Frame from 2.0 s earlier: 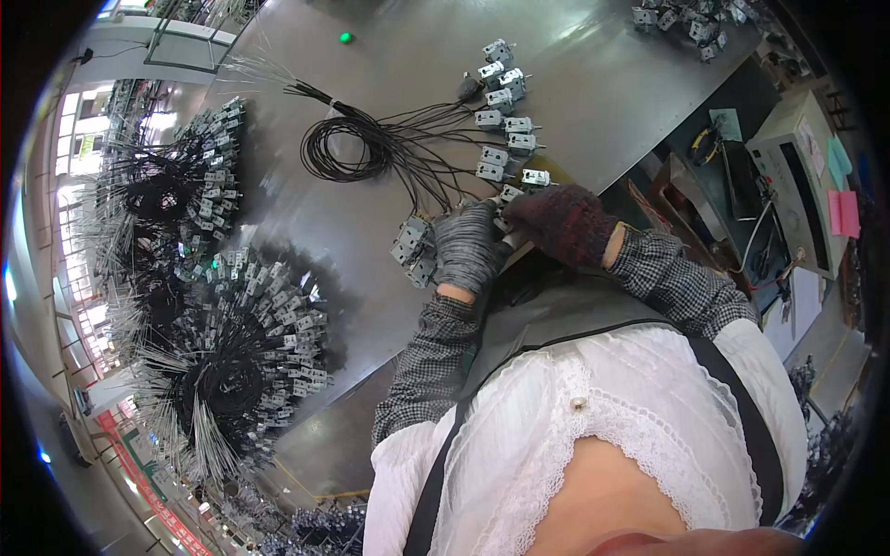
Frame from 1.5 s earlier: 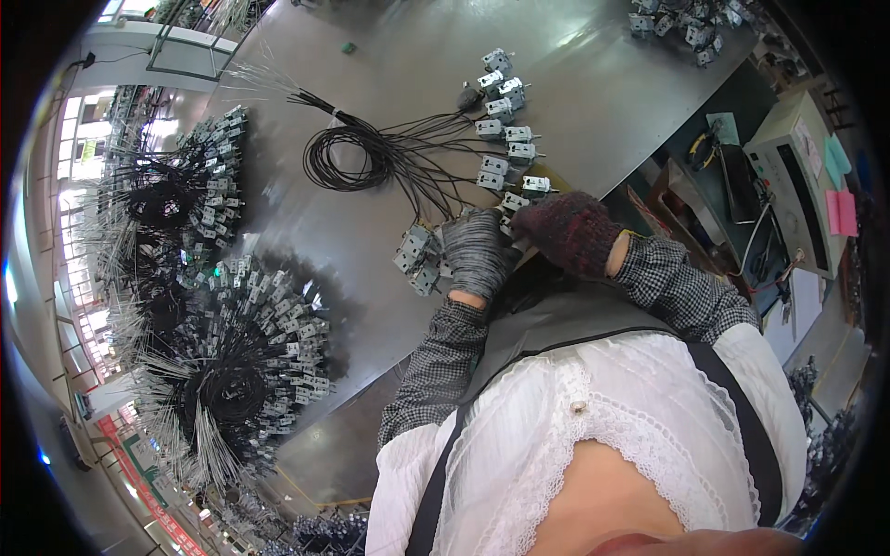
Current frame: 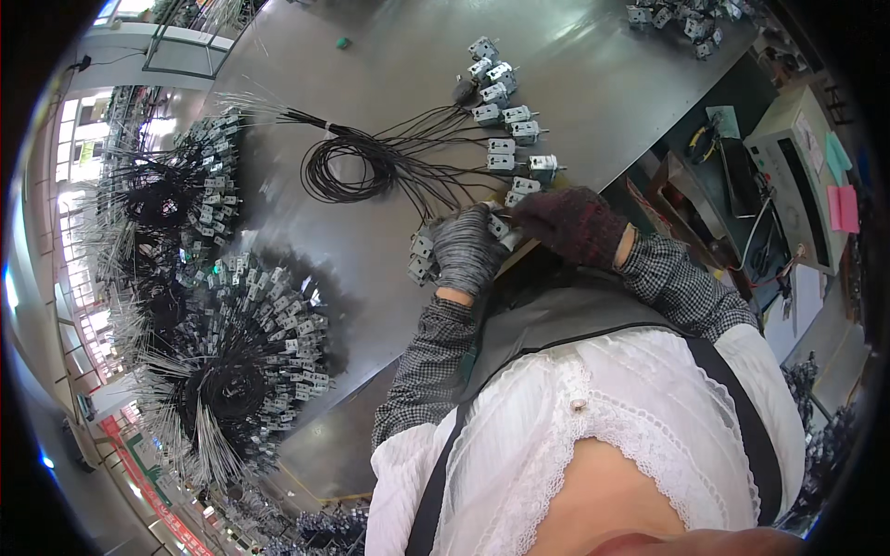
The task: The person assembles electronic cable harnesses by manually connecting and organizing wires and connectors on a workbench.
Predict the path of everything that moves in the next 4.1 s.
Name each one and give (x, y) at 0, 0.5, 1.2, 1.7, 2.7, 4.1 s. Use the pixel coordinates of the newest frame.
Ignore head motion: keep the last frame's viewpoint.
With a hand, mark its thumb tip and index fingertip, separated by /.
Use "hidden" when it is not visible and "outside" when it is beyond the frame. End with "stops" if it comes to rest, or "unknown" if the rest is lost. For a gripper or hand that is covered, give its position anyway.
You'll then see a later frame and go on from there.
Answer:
left hand: (520, 236)/(498, 214) (518, 232)/(499, 209) (467, 232)/(434, 196) (459, 210)/(421, 183) (517, 241)/(498, 216) (485, 238)/(469, 215)
right hand: (527, 225)/(520, 212) (529, 224)/(522, 213) (523, 237)/(514, 224) (529, 230)/(520, 217) (525, 230)/(516, 221) (513, 261)/(510, 238)

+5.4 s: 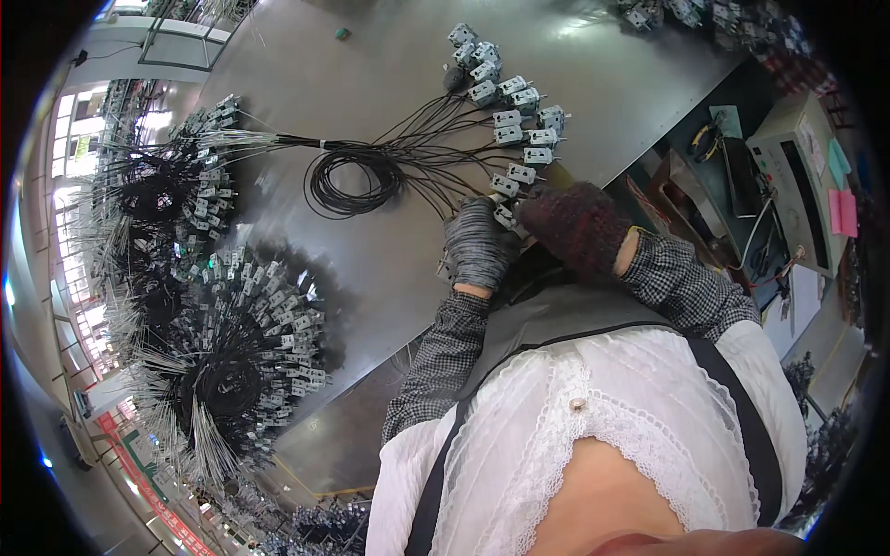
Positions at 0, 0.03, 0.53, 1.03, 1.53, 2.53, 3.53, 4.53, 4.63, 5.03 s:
left hand: (525, 234)/(493, 203) (525, 233)/(494, 202) (524, 229)/(497, 204) (526, 228)/(495, 205) (535, 247)/(485, 201) (501, 242)/(485, 207) (522, 234)/(504, 205) (502, 239)/(487, 206) (505, 236)/(492, 205) (523, 225)/(499, 208)
right hand: (536, 228)/(529, 216) (533, 226)/(526, 213) (531, 223)/(522, 211) (534, 221)/(528, 211) (524, 231)/(517, 220) (529, 196)/(519, 184) (537, 223)/(523, 212) (535, 209)/(523, 194) (533, 209)/(523, 196) (532, 221)/(520, 210)

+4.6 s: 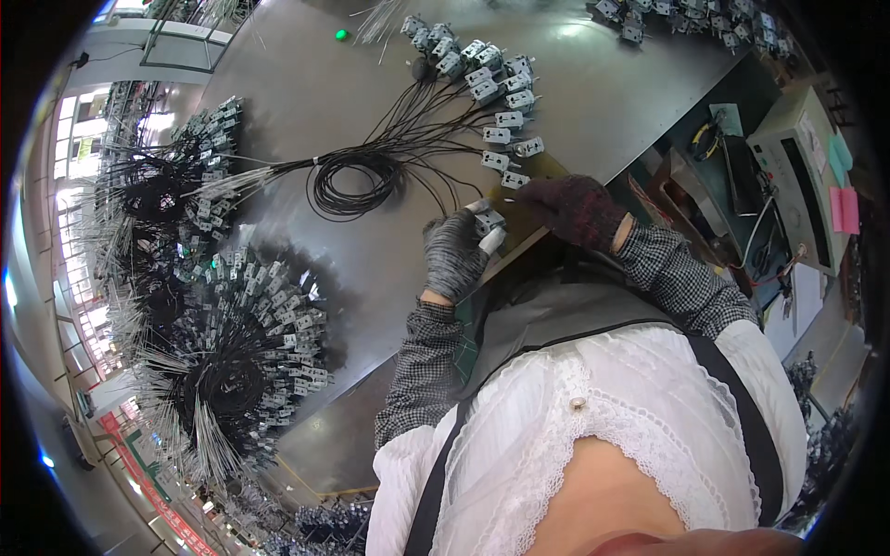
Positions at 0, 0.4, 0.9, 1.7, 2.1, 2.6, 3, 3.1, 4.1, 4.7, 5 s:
yellow-handled screwdriver: (526, 202) hidden hidden hidden hidden hidden hidden hidden hidden (504, 190) (463, 183)
single metal connector with black wire: hidden hidden hidden hidden hidden hidden hidden hidden hidden (293, 254) (315, 240)
left hand: (504, 236)/(491, 206) (522, 226)/(499, 209) (522, 227)/(500, 210) (470, 228)/(435, 196) (488, 222)/(480, 199) (518, 230)/(494, 204) (525, 226)/(500, 200) (525, 227)/(500, 201) (525, 227)/(499, 204) (269, 262)/(287, 218) (286, 260)/(309, 225)
right hand: (532, 210)/(522, 196) (531, 221)/(519, 211) (541, 220)/(527, 210) (532, 217)/(523, 206) (531, 211)/(523, 199) (526, 222)/(524, 211) (537, 219)/(523, 209) (536, 217)/(522, 207) (536, 215)/(524, 202) (509, 200)/(497, 183) (461, 191)/(445, 178)

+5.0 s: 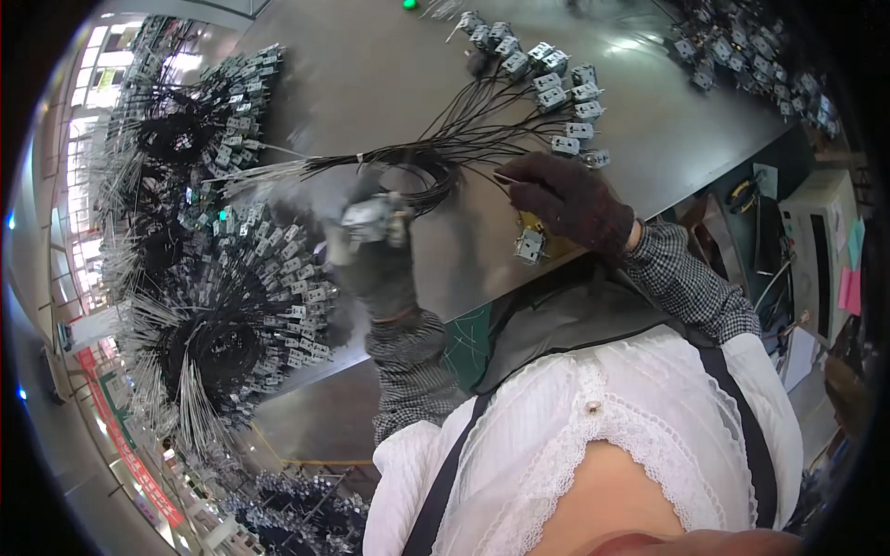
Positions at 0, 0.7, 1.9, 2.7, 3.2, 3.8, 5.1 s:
coiled black cable bundle with metal connectors: (459, 142) (459, 142) (449, 153) (462, 151) (468, 162) (468, 165) (456, 164)
yellow-handled screwdriver: (523, 186) (476, 172) (444, 173) (476, 206) (619, 160) (662, 113) (416, 214)
single metal connector with black wire: (370, 218) (468, 262) (468, 262) (468, 262) (468, 262) (468, 262) hidden
left hand: (317, 229)/(350, 195) (411, 199)/(358, 217) (430, 203)/(419, 198) (398, 161)/(375, 153) (383, 169)/(380, 166) (383, 175)/(368, 173) (383, 198)/(385, 198)
right hand: (520, 194)/(505, 176) (481, 183)/(473, 180) (493, 203)/(470, 190) (517, 232)/(499, 211) (619, 172)/(622, 162) (654, 126)/(656, 120) (428, 217)/(433, 204)

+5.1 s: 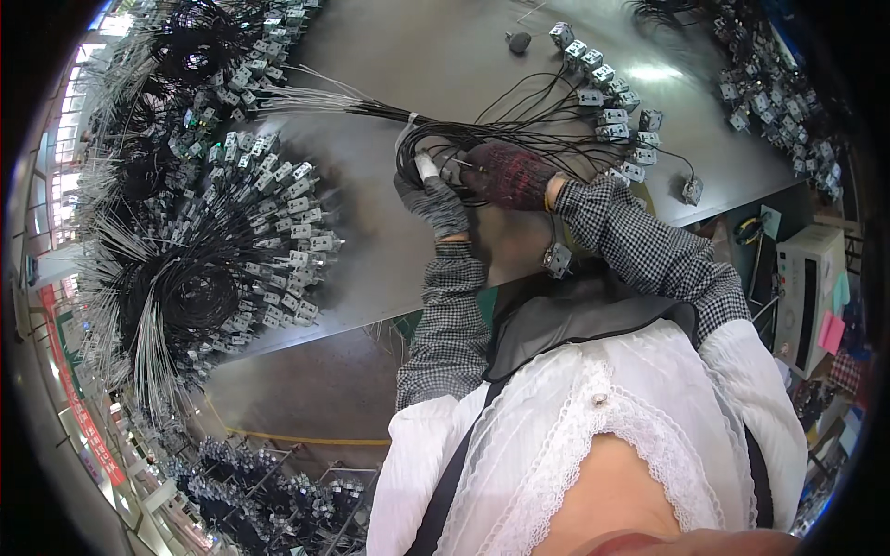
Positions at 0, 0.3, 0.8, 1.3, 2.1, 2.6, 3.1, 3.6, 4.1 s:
yellow-handled screwdriver: (478, 168) (488, 164) (465, 170) (489, 172) (493, 185) (529, 132) (572, 68) stops
left hand: (420, 153)/(418, 155) (419, 151)/(420, 154) (413, 156)/(420, 144) (412, 155)/(413, 152) (408, 149)/(411, 144) (416, 135)/(419, 133) (417, 136)/(419, 134) (418, 133)/(421, 134) (415, 124)/(416, 124)
right hand: (466, 182)/(469, 172) (479, 178)/(482, 165) (452, 193)/(449, 181) (474, 200)/(471, 180) (473, 215)/(477, 212) (502, 176)/(499, 165) (494, 191)/(481, 171) (477, 205)/(474, 195) (488, 242)/(482, 233)

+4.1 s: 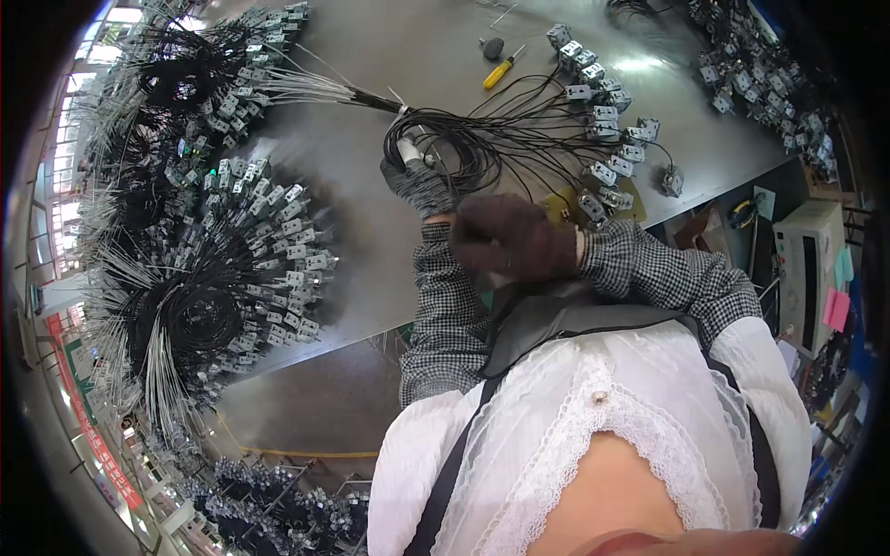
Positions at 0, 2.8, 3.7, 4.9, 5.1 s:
coiled black cable bundle with metal connectors: (492, 140) (415, 161) stops
left hand: (398, 138)/(400, 137) (301, 126)/(260, 135) (481, 372)/(436, 363) (435, 349)/(432, 351) (418, 308)/(408, 307)
right hand: (474, 250)/(468, 240) (780, 161)/(774, 146) (531, 334)/(510, 335) (563, 286)/(546, 266) (563, 295)/(545, 276)

